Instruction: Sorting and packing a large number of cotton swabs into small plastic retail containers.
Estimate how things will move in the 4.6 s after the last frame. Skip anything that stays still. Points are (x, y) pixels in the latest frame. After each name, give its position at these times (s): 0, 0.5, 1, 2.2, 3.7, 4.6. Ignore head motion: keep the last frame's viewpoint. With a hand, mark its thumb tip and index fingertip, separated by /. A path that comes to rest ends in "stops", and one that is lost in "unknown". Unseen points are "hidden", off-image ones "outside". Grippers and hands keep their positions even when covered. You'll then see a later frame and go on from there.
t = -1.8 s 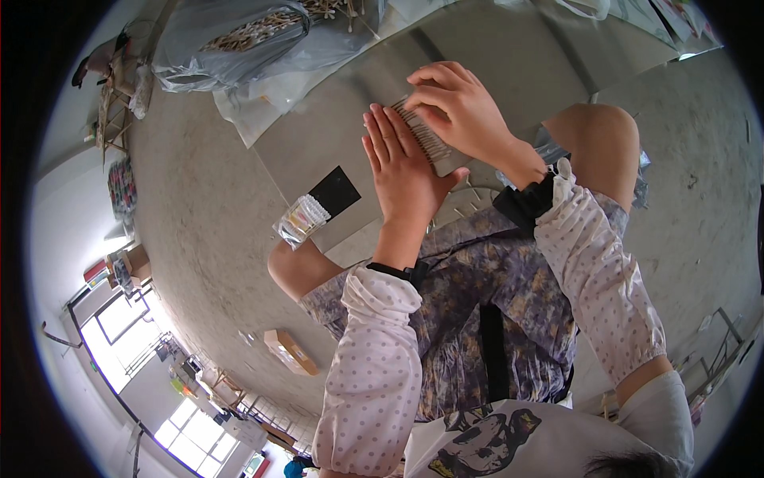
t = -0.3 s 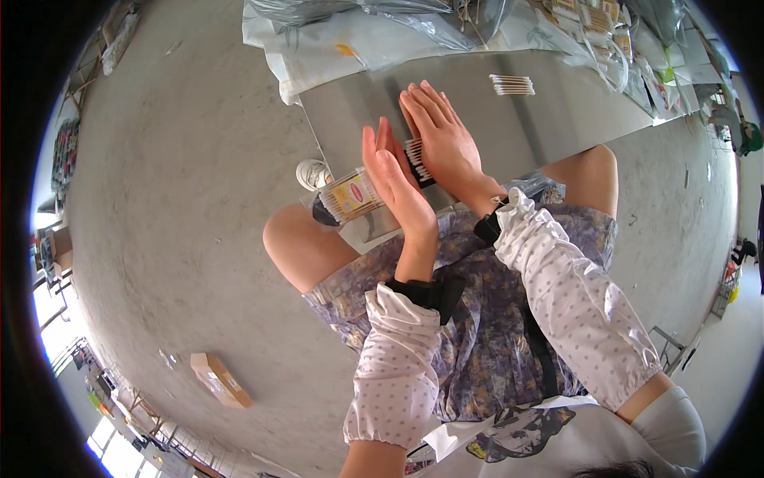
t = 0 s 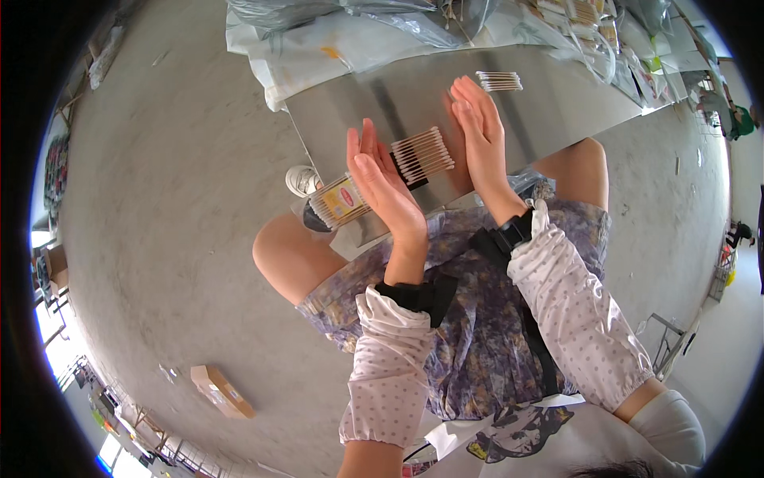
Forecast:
large row of cotton swabs: (423, 154) (424, 159) (410, 161) hidden (382, 182) hidden
clear plastic swab packet with yellow label: (340, 201) (340, 201) (340, 201) (340, 201) (357, 193) (360, 195)
left hand: (352, 157)/(351, 129) (364, 157)/(361, 128) (382, 169)/(403, 198) (356, 159)/(364, 125) (319, 169)/(334, 181) (360, 216)/(350, 170)
right hand: (457, 103)/(458, 80) (454, 114)/(448, 96) (414, 126)/(406, 92) (403, 133)/(396, 100) (384, 142)/(362, 112) (406, 143)/(386, 126)

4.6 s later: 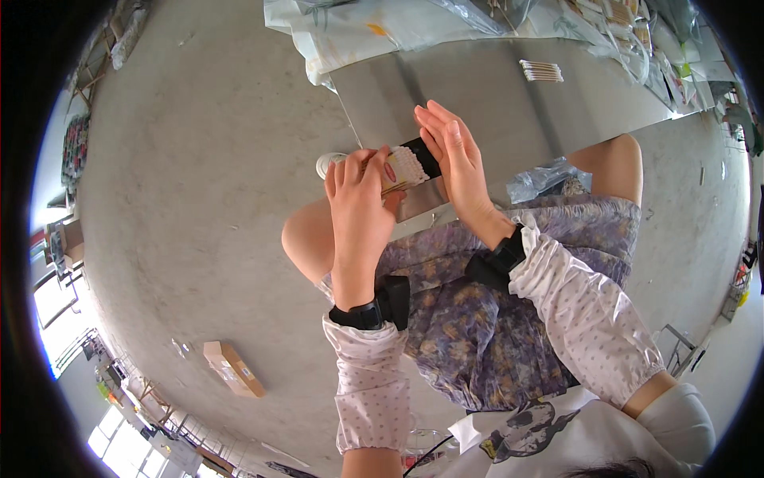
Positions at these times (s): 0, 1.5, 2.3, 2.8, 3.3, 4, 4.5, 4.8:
clear plastic swab packet with yellow label: (398, 171) hidden hidden hidden (483, 141) (478, 166) (484, 158) (479, 161)
left hand: (395, 193)/(388, 146) (501, 142)/(493, 136) (493, 136)/(489, 134) (486, 139)/(489, 131) (473, 155)/(476, 136) (470, 159)/(473, 147) stops
right hand: (448, 121)/(427, 104) (520, 122)/(496, 107) (508, 128)/(492, 120) (507, 126)/(490, 118) (489, 157)/(485, 140) (490, 155)/(481, 150) (497, 147)/(488, 143) (492, 156)/(485, 153)

